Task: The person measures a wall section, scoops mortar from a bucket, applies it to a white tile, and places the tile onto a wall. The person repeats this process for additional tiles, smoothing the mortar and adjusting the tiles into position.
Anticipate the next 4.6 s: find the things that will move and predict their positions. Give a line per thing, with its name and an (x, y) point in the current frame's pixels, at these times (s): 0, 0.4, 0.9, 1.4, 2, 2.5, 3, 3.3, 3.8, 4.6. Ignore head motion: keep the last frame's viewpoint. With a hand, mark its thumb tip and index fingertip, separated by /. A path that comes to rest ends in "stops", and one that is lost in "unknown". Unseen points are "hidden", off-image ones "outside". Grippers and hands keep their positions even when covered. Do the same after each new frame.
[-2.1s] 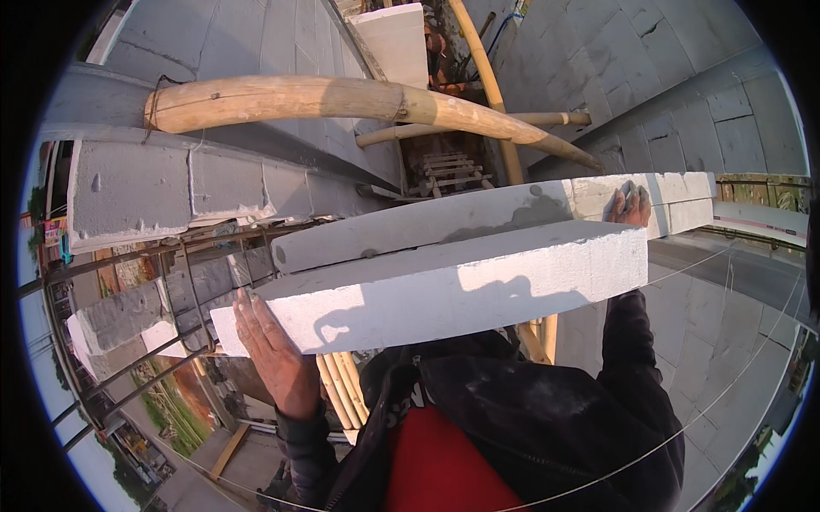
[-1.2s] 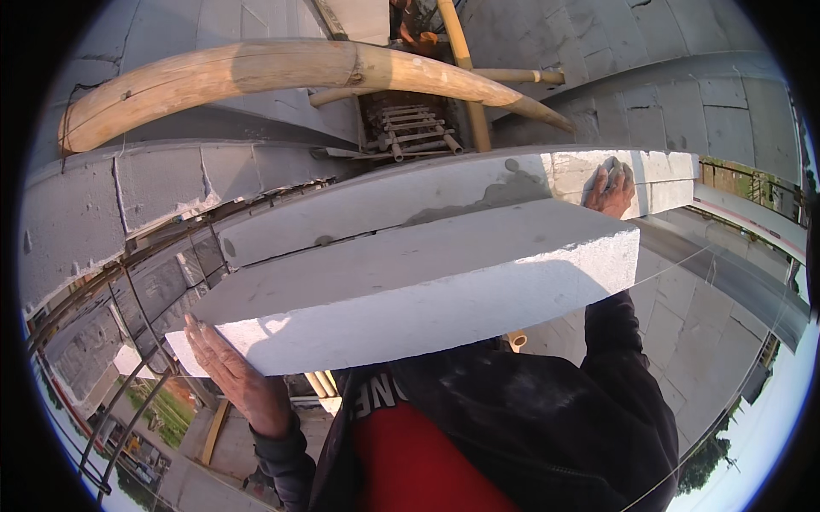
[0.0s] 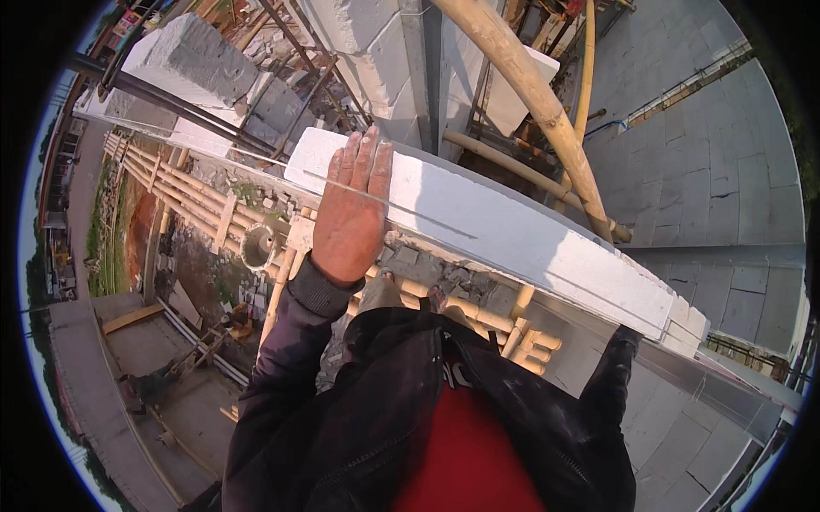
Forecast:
white concrete block: (480, 230) (473, 224) (473, 224) (473, 224) (473, 224) (473, 224) (473, 224) (473, 224) (473, 224) (500, 247)
oval masonry trowel: hidden hidden (229, 261) (219, 264) (224, 269) (225, 273) (217, 256) (236, 256) (481, 321) (622, 417)
left hand: (378, 201)/(386, 145) (360, 290)/(355, 277) (295, 284)/(290, 284) (327, 299)/(324, 296) (330, 296)/(327, 295) (325, 298)/(323, 296) (330, 301)/(330, 299) (320, 306)/(318, 301) (318, 263)/(313, 258) (438, 202)/(441, 175)
right hand: (647, 282)/(658, 283) (517, 248)/(527, 243) (408, 253)/(411, 249) (268, 248)/(270, 241) (270, 244)/(268, 238) (272, 252)/(273, 249) (277, 263)/(277, 260) (313, 269)/(326, 250) (497, 337)/(503, 339) (602, 425)/(588, 426)

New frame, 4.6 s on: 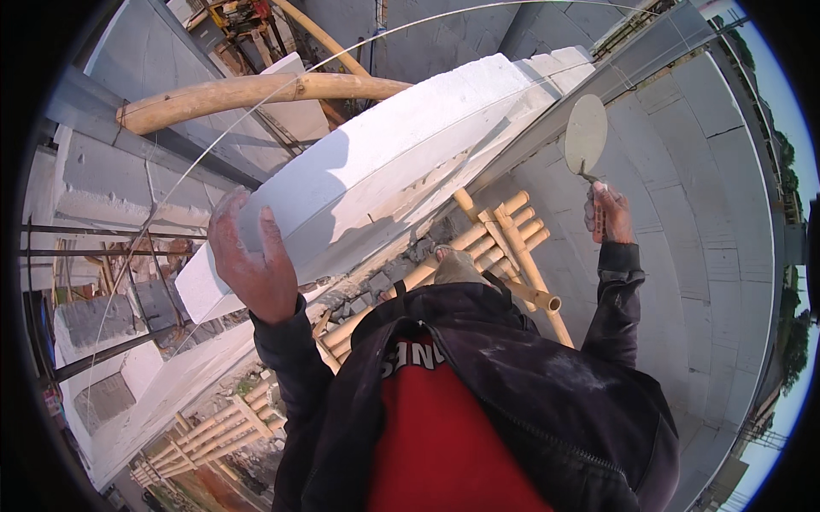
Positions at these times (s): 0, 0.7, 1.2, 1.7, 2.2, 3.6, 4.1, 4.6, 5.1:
white concrete block: (365, 186) (385, 222) (360, 230) (369, 241) (366, 245) (392, 247) (403, 249) (399, 250) (405, 255)
oval masonry trowel: (587, 154) outside (231, 104) (220, 163) (211, 173) (307, 50) (373, 30) (367, 6) (429, 28)
left hand: (263, 211)/(244, 196) (226, 230)/(188, 281) (227, 234)/(192, 277) (235, 243)/(199, 280) (234, 245)/(198, 281) (227, 249)/(194, 288) (227, 272)/(193, 301) (219, 265)/(188, 296) (221, 279)/(188, 305)
right hand: (598, 183)/(592, 198) (385, 79)/(389, 73) (259, 170)/(262, 170) (255, 206)/(247, 212) (235, 204)/(232, 207) (340, 135)/(335, 131) (435, 82)/(420, 81) (398, 102)/(387, 98) (476, 51)/(463, 51)

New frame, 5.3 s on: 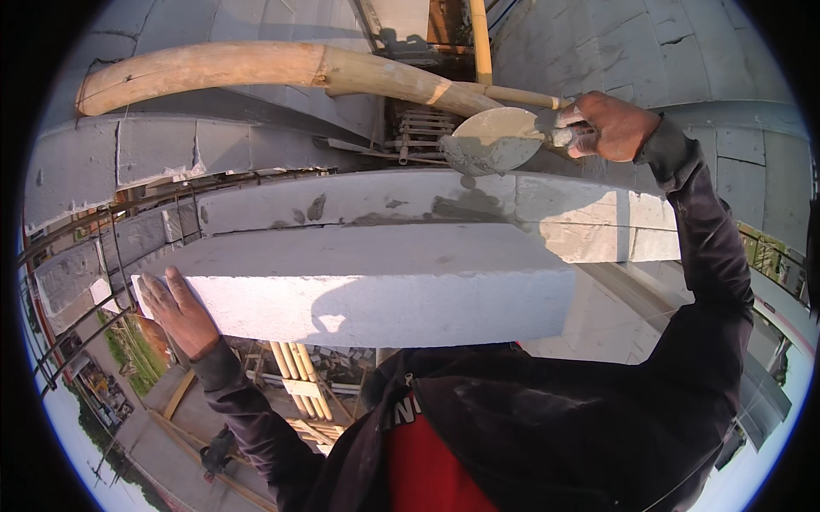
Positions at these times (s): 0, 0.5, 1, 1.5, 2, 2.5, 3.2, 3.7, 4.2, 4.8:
white concrete block: (365, 288) (365, 285) (364, 283) (365, 287) (363, 287) (358, 285) (353, 286) (342, 286) (352, 287) (363, 287)
oval masonry trowel: (506, 138) (493, 165) (531, 162) (531, 161) (481, 186) (469, 148) (462, 186) (338, 167) (309, 197) (424, 125)
right hand: (574, 151)/(564, 121) (552, 177)/(544, 151) (587, 175)/(577, 153) (594, 174)/(588, 151) (542, 189)/(535, 173) (531, 152)/(542, 153) (516, 187)/(514, 169) (381, 169)/(394, 151) (344, 185)/(357, 178) (481, 123)/(496, 120)

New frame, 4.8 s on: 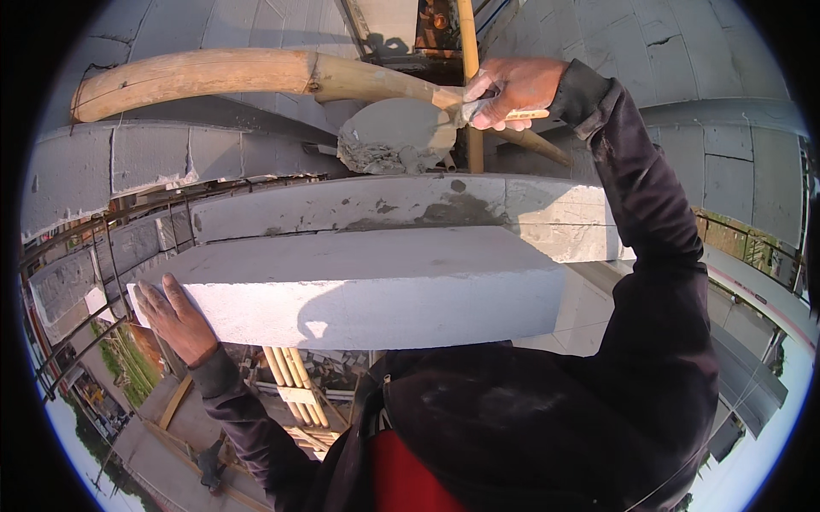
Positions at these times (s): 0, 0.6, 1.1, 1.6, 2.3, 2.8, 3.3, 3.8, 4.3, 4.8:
white concrete block: (356, 292) (357, 295) (322, 274) (307, 262) (222, 305) stops
oval masonry trowel: (416, 132) (450, 180) (478, 135) (312, 198) (259, 332) (244, 311) (207, 314) (165, 321) (150, 313) (118, 322)
left hand: (173, 282)/(142, 278) (173, 286)/(145, 278) (185, 258)/(151, 271) (184, 243)/(152, 257) (269, 320)/(265, 316) (308, 341)/(310, 344) (294, 341)/(297, 342) (269, 360)/(272, 360) (108, 351)/(105, 350) unknown
right hand: (472, 129)/(487, 126) (509, 167)/(492, 140) (544, 129)/(536, 118) (407, 208)/(431, 190) (284, 360)/(307, 355) (262, 319)/(276, 314) (219, 324)/(232, 320) (166, 325)/(177, 322) (154, 315)/(162, 312) (121, 328)/(130, 327)

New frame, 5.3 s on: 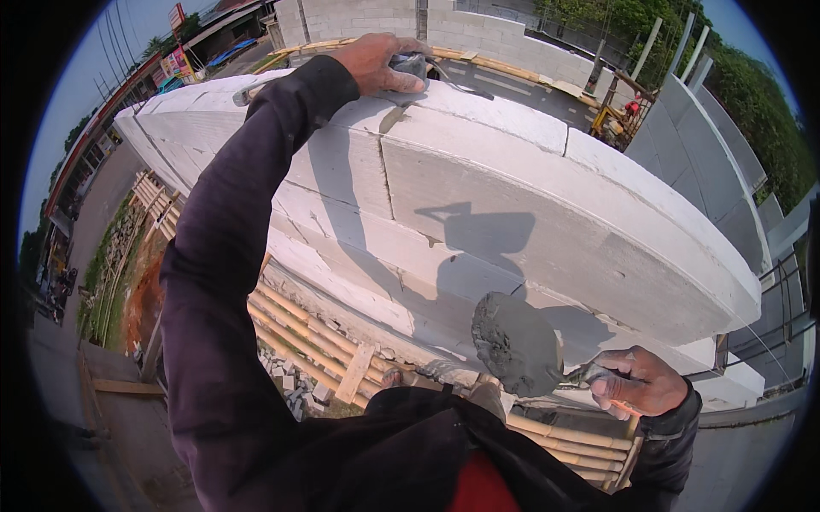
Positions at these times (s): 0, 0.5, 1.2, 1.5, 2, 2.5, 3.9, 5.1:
oval masonry trowel: (528, 351) (446, 86) (487, 116) (504, 127) (500, 126) (480, 149) (429, 226) (617, 217)
black and green tape measure: (410, 65) (305, 49) (307, 67) (308, 67) (294, 68) stops
left hand: (419, 89)/(423, 50) (304, 66)/(309, 58) (306, 110)/(311, 77) (307, 105)/(314, 70) (347, 132)/(350, 119) (359, 131)/(362, 122) (354, 188)/(364, 179) (358, 191)/(370, 179)
right hand: (599, 381)/(602, 394) (491, 153)/(522, 119) (542, 187)/(546, 155) (520, 239)/(534, 211) (499, 240)/(520, 220) (471, 248)/(494, 237) (431, 292)/(404, 309) (573, 292)/(590, 293)

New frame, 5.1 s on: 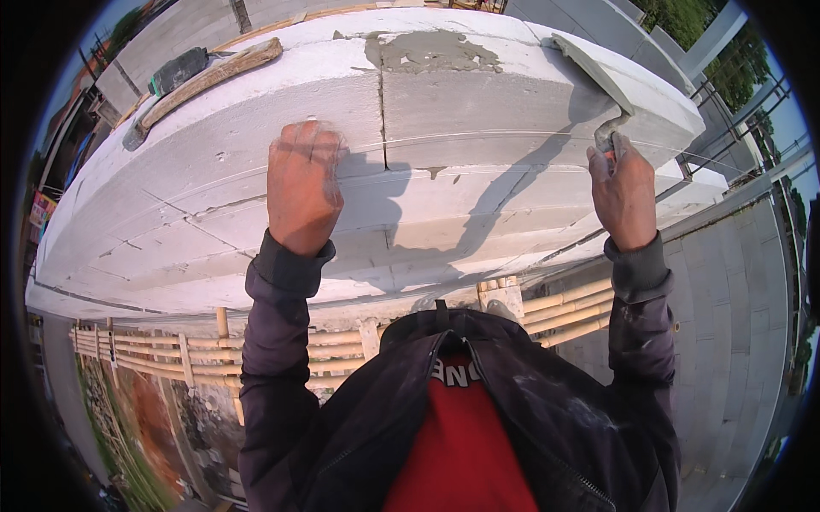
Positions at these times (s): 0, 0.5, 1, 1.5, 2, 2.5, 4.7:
oval masonry trowel: (600, 84) (451, 62) (554, 75) (426, 56) (591, 89) (565, 68) (440, 67)
right hand: (591, 156)/(603, 152) (477, 157)/(493, 136) (566, 153)/(578, 143) (474, 160)/(482, 117) (595, 161)/(604, 151) (561, 147)/(575, 140) (463, 163)/(479, 142)

